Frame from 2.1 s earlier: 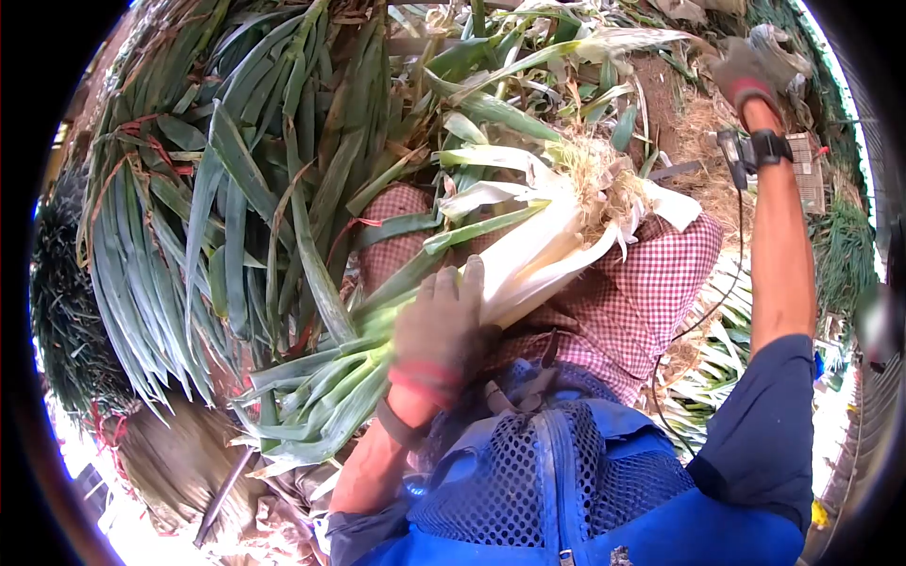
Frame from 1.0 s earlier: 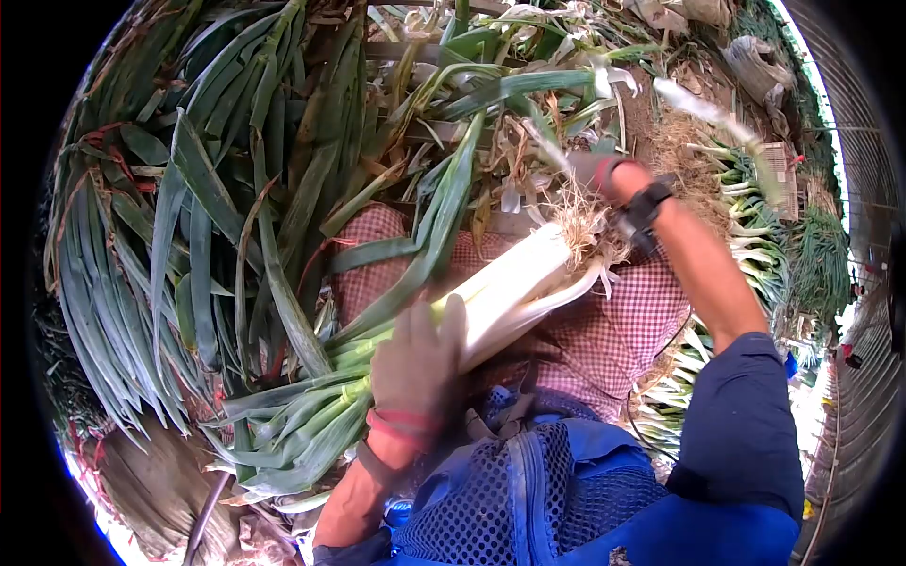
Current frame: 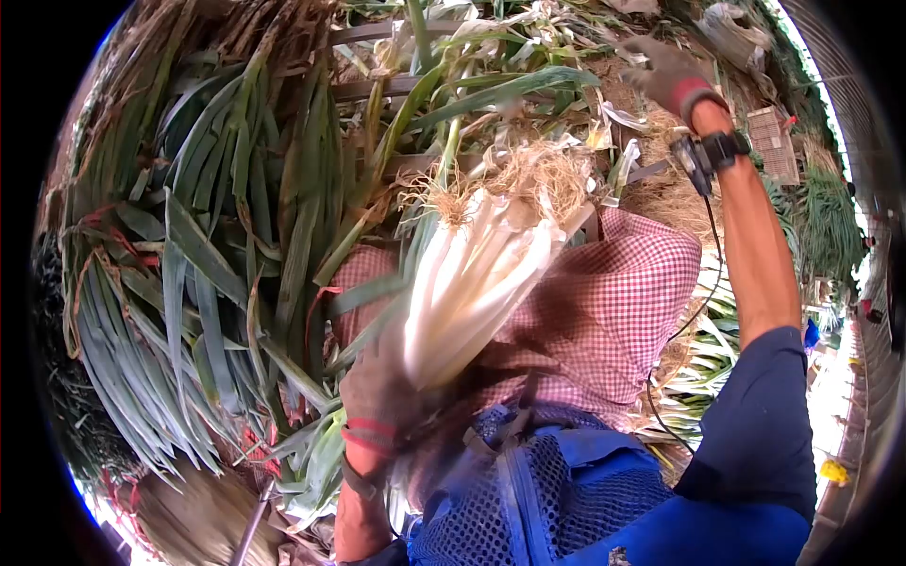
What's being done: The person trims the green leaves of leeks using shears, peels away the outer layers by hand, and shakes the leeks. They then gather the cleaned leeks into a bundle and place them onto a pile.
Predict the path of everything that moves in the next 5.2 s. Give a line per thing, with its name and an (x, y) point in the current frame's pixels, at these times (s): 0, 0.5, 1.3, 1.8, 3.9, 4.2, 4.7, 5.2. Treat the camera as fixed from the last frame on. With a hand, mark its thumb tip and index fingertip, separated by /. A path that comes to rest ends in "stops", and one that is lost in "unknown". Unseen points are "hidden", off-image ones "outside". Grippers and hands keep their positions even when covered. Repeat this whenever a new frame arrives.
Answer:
bunch of leeks: (453, 314) (455, 307) (443, 321) (436, 320) (364, 310) (369, 310) (378, 310) (375, 316)
left hand: (441, 385)/(398, 317) (460, 357)/(414, 296) (453, 377)/(399, 313) (434, 386)/(391, 314) (385, 351)/(366, 314) unknown
right hand: (607, 72)/(614, 64) (523, 139)/(517, 134) (492, 207)/(502, 192) (598, 101)/(602, 105) (555, 103)/(553, 100) unknown

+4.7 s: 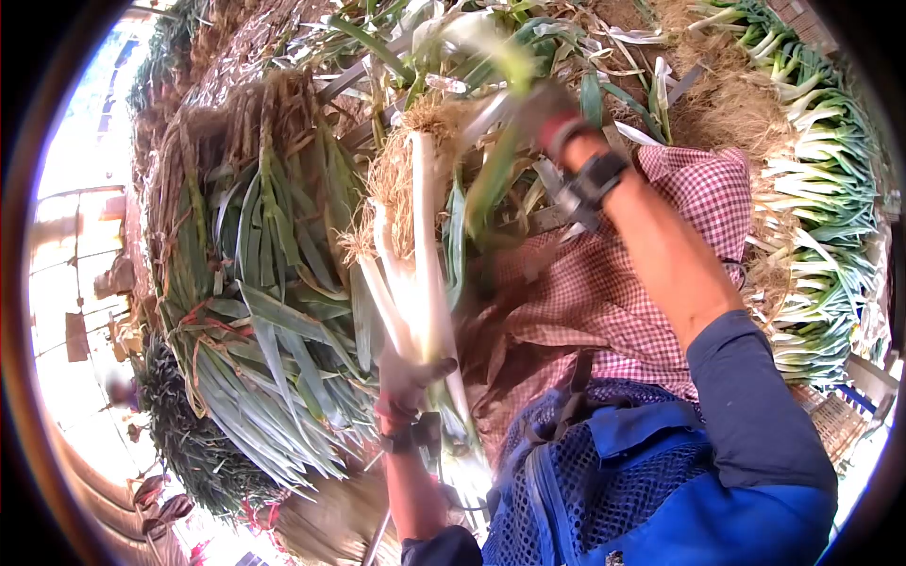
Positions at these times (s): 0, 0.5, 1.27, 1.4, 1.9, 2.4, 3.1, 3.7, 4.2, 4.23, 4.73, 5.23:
bunch of leeks: (422, 323) (422, 328) (435, 333) (442, 331) (452, 323) (457, 324) (426, 368) (416, 399) (418, 402) (418, 402) (428, 391) (420, 395)
left hand: (452, 358)/(426, 323) (452, 364)/(436, 337) (472, 372)/(433, 321) (476, 374)/(428, 317) (494, 365)/(430, 288) (503, 357)/(419, 281) (491, 332)/(429, 292) (412, 429)/(399, 431) (382, 454)/(383, 458) (379, 463)/(381, 467) (407, 485)/(405, 481) (487, 373)/(504, 329)
right hand: (499, 111)/(508, 114) (454, 134)/(460, 120) outside (507, 33)/(502, 1) (465, 138)/(432, 136) (512, 91)/(478, 100) (508, 300)/(462, 264) (507, 299)/(464, 263) (505, 300)/(462, 266) (505, 300)/(462, 267) (501, 305)/(469, 264) (488, 324)/(453, 278)

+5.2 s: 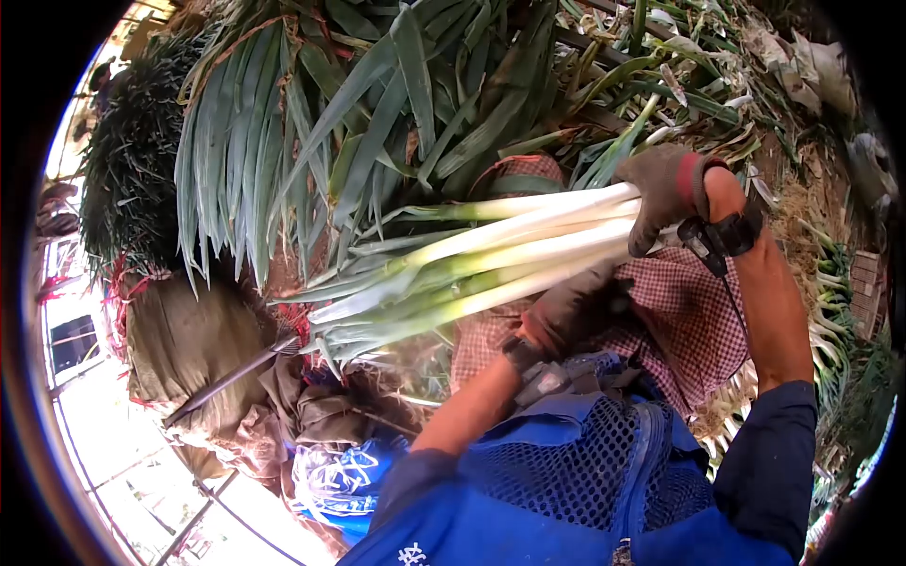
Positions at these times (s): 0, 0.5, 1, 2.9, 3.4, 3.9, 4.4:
bunch of leeks: (488, 258) (446, 270) (583, 268) hidden hidden hidden hidden
single slender leek: (631, 132) hidden hidden hidden (634, 152) (675, 182) (651, 248)
left hand: (610, 283)/(637, 262) (513, 292)/(583, 225) (685, 308)/(704, 242) (645, 187)/(634, 173) (635, 147)/(623, 134) (649, 231)/(646, 225) (671, 293)/(653, 275)
right hand: (647, 246)/(627, 192) (653, 254)/(632, 146) (759, 307)/(775, 251) (773, 397)/(772, 386) (734, 203)/(730, 200) (697, 153)/(679, 161) (717, 168)/(700, 169)

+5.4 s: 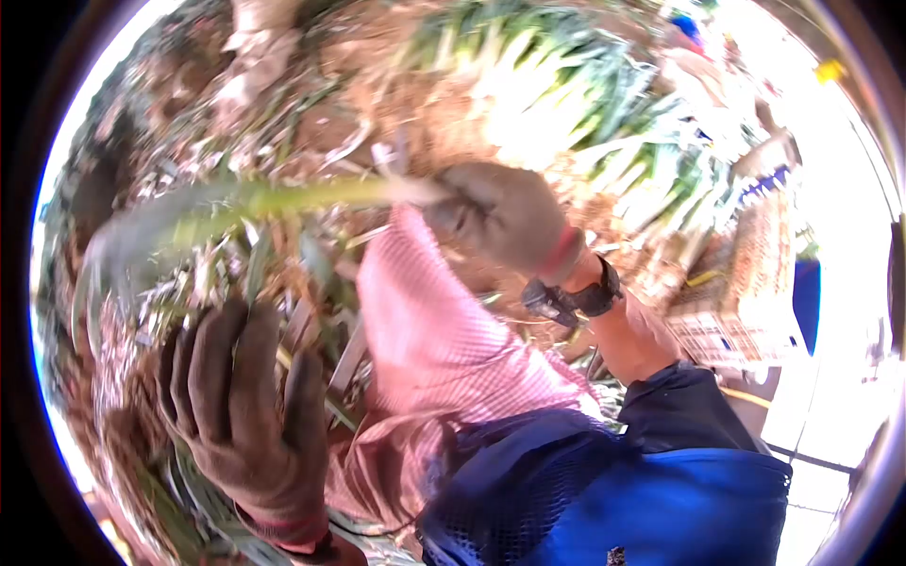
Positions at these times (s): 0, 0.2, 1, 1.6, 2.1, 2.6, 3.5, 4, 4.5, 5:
single slender leek: (290, 198) (569, 82) (581, 145) (587, 194) (587, 194) (587, 194) (543, 204) (628, 148) hidden hidden
black air gun with orange hose: hidden hidden (482, 309) (468, 284) (358, 167) (335, 334) hidden hidden (277, 397) (352, 366)
left hand: (297, 350)/(261, 306) (326, 363)/(307, 330) (367, 407)/(361, 397) (344, 396)/(349, 397) (270, 381)/(271, 369) (353, 336)/(361, 335) (283, 389)/(288, 381) (266, 426)/(269, 414) (274, 401)/(282, 380) (371, 369)/(379, 357)
right hand: (437, 205)/(435, 187) (598, 172)/(599, 168) (502, 318)/(497, 312) (482, 292)/(489, 288) (400, 263)/(411, 254) (494, 268)/(485, 259) (525, 226)/(526, 236) (607, 149)/(607, 138) (428, 311)/(415, 243) (409, 383)/(375, 332)

